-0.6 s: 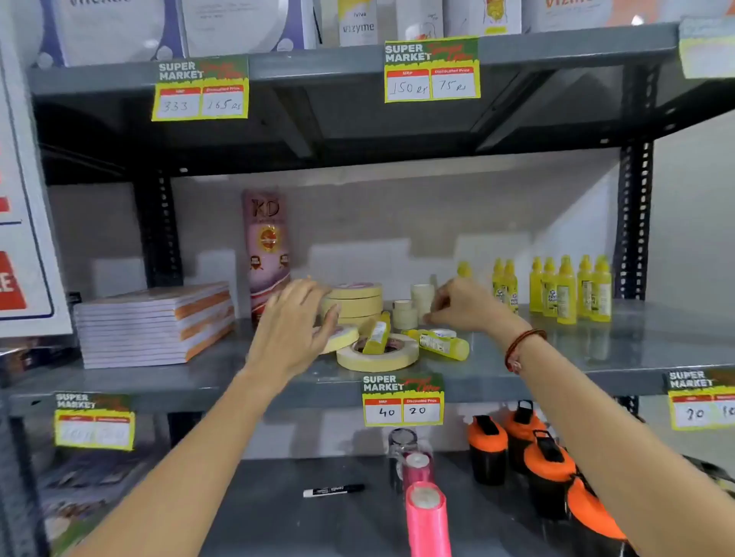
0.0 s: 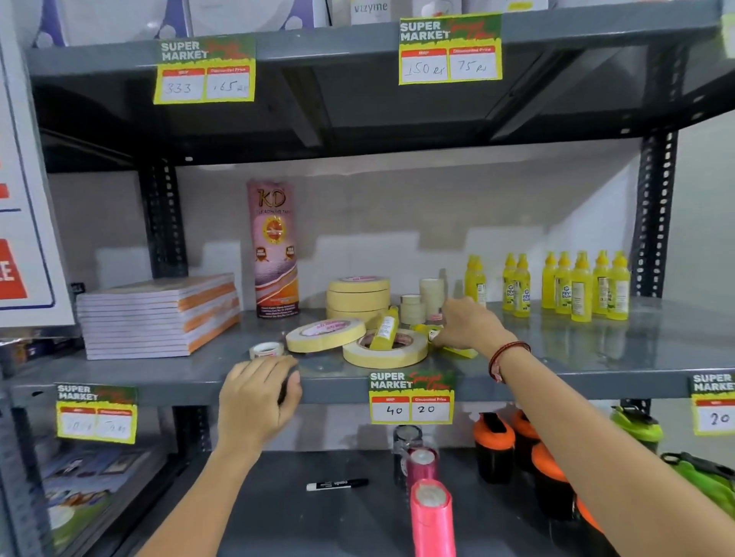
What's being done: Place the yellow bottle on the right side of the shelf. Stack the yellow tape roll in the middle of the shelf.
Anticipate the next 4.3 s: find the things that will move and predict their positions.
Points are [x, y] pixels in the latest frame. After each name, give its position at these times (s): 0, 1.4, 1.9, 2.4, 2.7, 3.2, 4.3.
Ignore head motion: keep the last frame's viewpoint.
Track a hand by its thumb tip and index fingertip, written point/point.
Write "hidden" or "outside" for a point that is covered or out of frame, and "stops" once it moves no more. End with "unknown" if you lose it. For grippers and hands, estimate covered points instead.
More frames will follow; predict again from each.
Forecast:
yellow glue bottle: [450, 345] [477, 306] [475, 288] stops
yellow glue bottle: [385, 331] [385, 331] [382, 334] [489, 286] [489, 295] [487, 294] [480, 294]
yellow masking tape roll: [325, 334] [325, 334] [325, 334] [325, 334] [325, 334] [325, 334] [299, 282]
right hand: [438, 336]/[454, 329] [442, 282]/[452, 292] [374, 314]/[392, 315] [480, 283]/[505, 290] [480, 291]/[503, 301] [477, 296]/[500, 294] [310, 282]/[322, 281]

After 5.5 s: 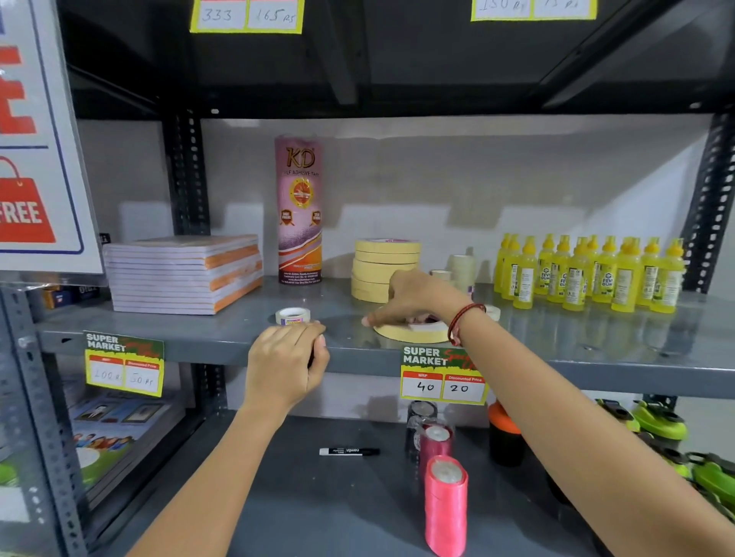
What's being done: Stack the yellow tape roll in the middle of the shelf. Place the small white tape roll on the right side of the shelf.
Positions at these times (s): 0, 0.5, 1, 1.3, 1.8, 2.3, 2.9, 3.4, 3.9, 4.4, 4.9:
yellow masking tape roll: [411, 328] [365, 232] [378, 236] [377, 236] [390, 237] stops
small white tape roll: [293, 316] [293, 316] [293, 316] [293, 316] [293, 316] [300, 313] [383, 283] [437, 264] [441, 272] stops
small white tape roll: [493, 312] [493, 312] [493, 312] [493, 312] [493, 312] [493, 312] [493, 312] [493, 312] [493, 312] [476, 293] [440, 262]
left hand: [314, 332]/[317, 331] [314, 331]/[317, 332] [315, 332]/[319, 330] [314, 332]/[319, 332] [313, 331]/[316, 333] [314, 332]/[313, 340] [338, 327]/[338, 341] stops
right hand: [366, 322]/[399, 312] [365, 254]/[384, 251] [367, 240]/[370, 237] [366, 238]/[371, 238] [313, 259]/[327, 251] [284, 310]/[308, 306] [437, 251]/[455, 250] [426, 269]/[445, 264] [446, 269]/[469, 264] [453, 292]/[467, 286] [428, 265]/[447, 261]

